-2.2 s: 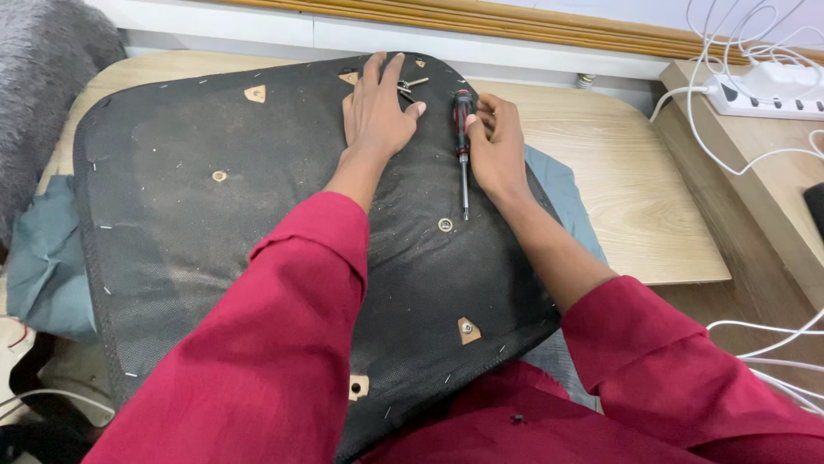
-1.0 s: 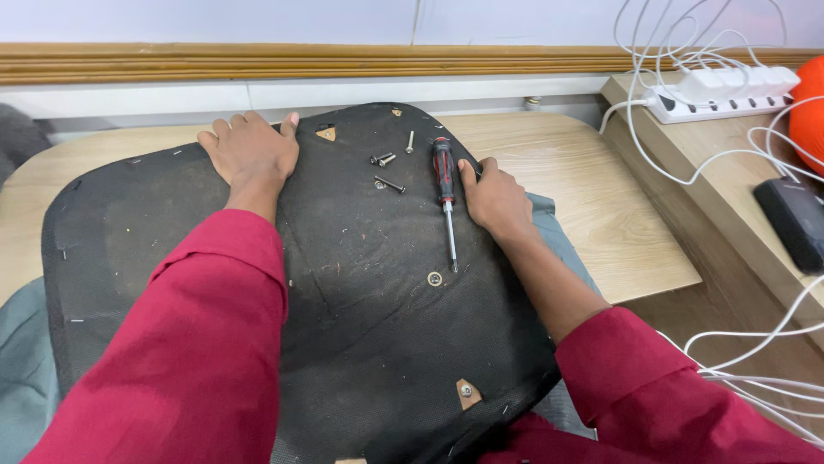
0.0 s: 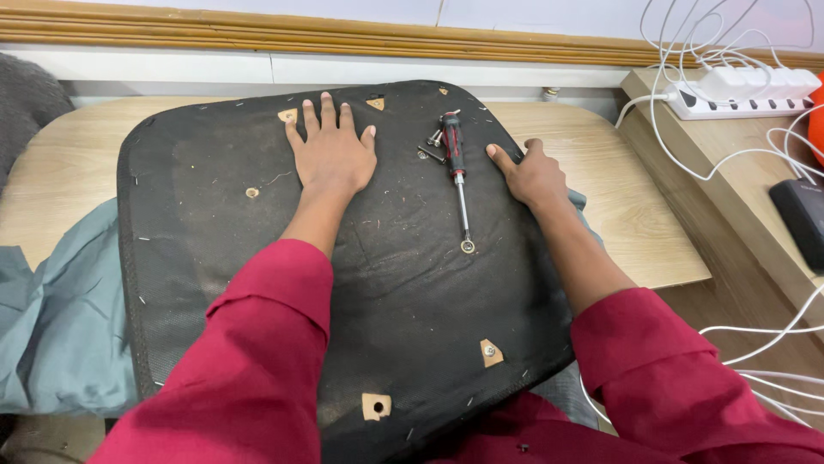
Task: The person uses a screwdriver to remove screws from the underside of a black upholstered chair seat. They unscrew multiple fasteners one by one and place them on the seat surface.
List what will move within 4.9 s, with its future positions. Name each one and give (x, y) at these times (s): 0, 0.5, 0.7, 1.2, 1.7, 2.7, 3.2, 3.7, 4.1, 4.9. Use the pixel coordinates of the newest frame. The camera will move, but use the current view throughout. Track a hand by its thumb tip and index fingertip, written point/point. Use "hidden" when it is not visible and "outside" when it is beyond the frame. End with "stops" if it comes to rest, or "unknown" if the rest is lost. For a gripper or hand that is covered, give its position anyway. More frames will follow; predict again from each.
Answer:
black upholstered chair seat: (345, 258) (346, 265) (353, 273) (351, 259) (345, 251) (351, 267) stops
red and black screwdriver: (456, 165) (456, 165) (456, 165) (491, 147) (506, 139) (492, 133) (498, 136) (478, 86) (472, 82) (453, 80)
left hand: (369, 130)/(342, 103) (370, 125)/(348, 98) (405, 153)/(388, 110) (453, 148)/(455, 100) (455, 127)/(458, 125) (417, 165)/(422, 154) (421, 160)/(421, 158) (424, 161)/(420, 159) stops
right hand: (488, 149)/(531, 146) (500, 152)/(526, 155) (472, 144)/(496, 123) (477, 149)/(501, 114) (498, 133)/(521, 107) (504, 121)/(536, 107) (511, 121)/(552, 109) (485, 54)/(520, 7) (486, 48)/outside (457, 38)/outside

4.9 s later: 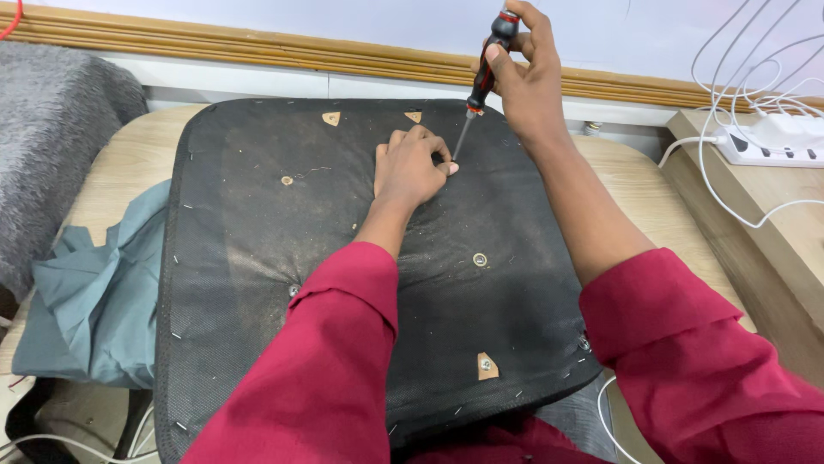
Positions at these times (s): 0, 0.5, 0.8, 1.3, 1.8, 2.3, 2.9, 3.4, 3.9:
red and black screwdriver: (482, 85) (480, 80) (484, 83) (490, 83) (485, 86) (496, 87) (497, 90) (492, 86) (480, 82)
left hand: (456, 168)/(446, 165) (457, 168)/(448, 164) (457, 168)/(449, 163) (446, 167)/(446, 160) (427, 157)/(438, 159) stops
right hand: (492, 51)/(513, 4) (493, 44)/(509, 2) (494, 52)/(515, 8) (478, 72)/(524, 4) (483, 92)/(525, 11) (490, 88)/(534, 14) (489, 83)/(539, 14) (493, 85)/(532, 14) (477, 86)/(517, 14)

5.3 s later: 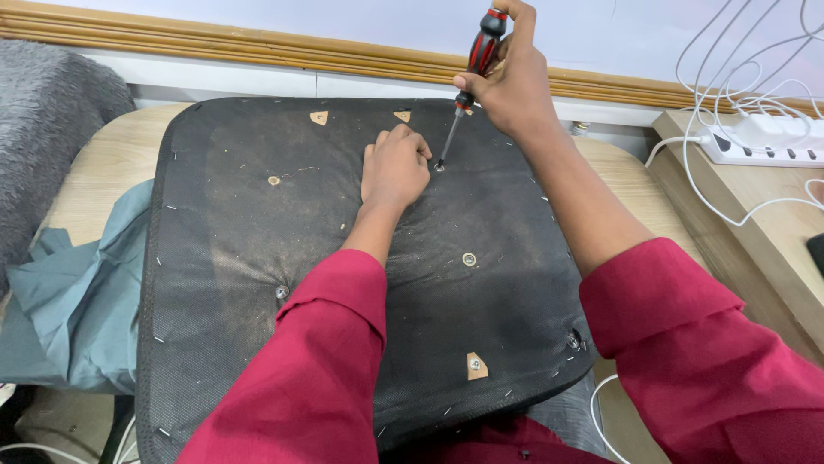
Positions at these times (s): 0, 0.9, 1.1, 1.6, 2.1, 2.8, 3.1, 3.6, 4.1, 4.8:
right hand: (460, 80)/(501, 10) (455, 89)/(489, 2) (449, 91)/(489, 10) (458, 80)/(499, 7) (458, 91)/(501, 6) (472, 90)/(511, 9) (459, 83)/(498, 2) (466, 84)/(506, 5) (475, 71)/(500, 7) (465, 85)/(495, 8)

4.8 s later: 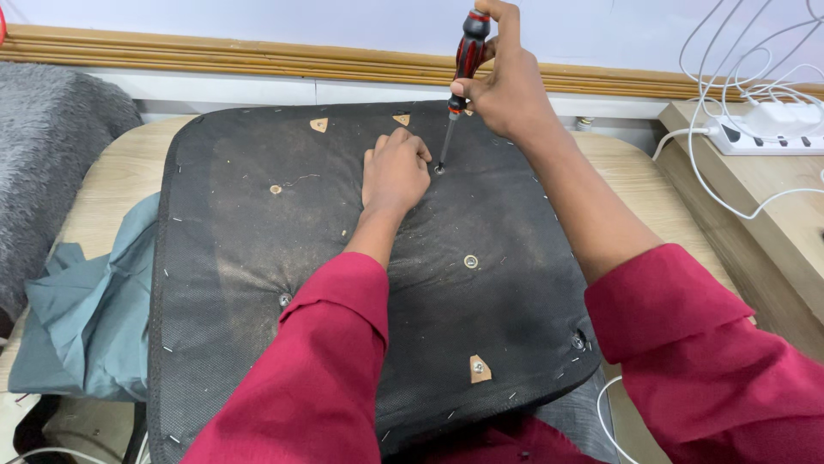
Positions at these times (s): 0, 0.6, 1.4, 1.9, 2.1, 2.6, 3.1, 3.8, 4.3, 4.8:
left hand: (416, 158)/(425, 161) (417, 159)/(426, 161) (416, 158)/(425, 161) (417, 157)/(425, 161) (417, 157)/(425, 161) (436, 171)/(433, 165) stops
right hand: (459, 87)/(484, 10) (460, 83)/(495, 8) (461, 88)/(493, 9) (464, 84)/(489, 5) (458, 82)/(493, 9) (470, 80)/(504, 8) (455, 79)/(491, 12) (465, 85)/(502, 13) (466, 87)/(494, 6) (467, 81)/(495, 10)

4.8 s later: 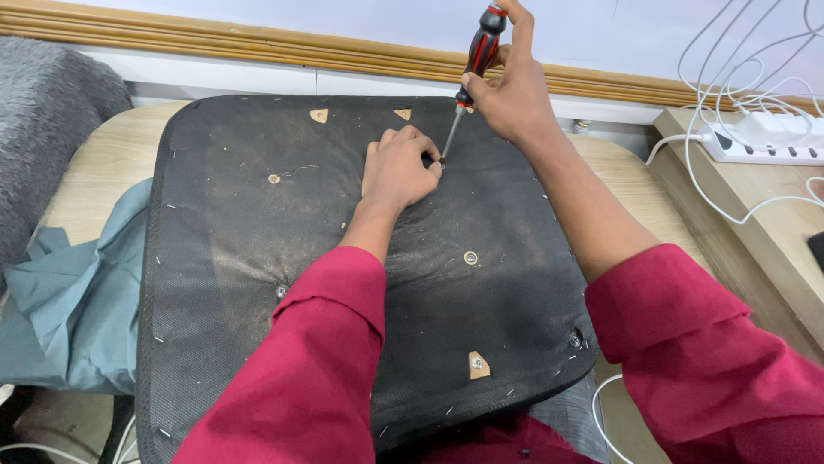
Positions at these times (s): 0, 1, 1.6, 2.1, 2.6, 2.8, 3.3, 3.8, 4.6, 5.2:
red and black screwdriver: (471, 77) (468, 80) (461, 77) (454, 76) (462, 78) stops
left hand: (437, 168)/(436, 160) (437, 168)/(434, 161) (423, 159)/(433, 163) stops
right hand: (472, 76)/(504, 5) (453, 84)/(493, 5) (454, 75)/outside (456, 77)/(475, 7) (450, 74)/(486, 9) (461, 72)/(490, 8) (455, 80)/(486, 7) (456, 83)/(498, 11) (455, 82)/(491, 8) (460, 86)/(490, 2)

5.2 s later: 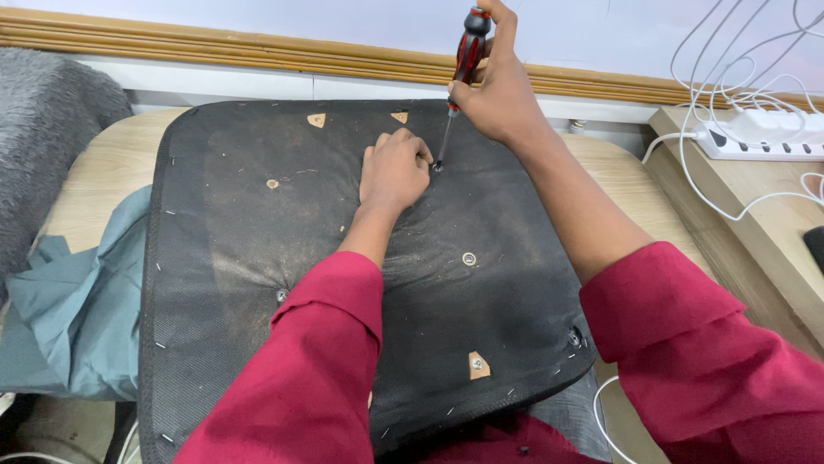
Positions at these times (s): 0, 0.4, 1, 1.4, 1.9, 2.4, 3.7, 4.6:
right hand: (457, 87)/(484, 3) (458, 85)/(488, 7) (452, 85)/(485, 15) (439, 88)/(464, 13) (445, 85)/(471, 8) (456, 86)/(480, 5) (460, 85)/(496, 13) (458, 91)/(495, 9)

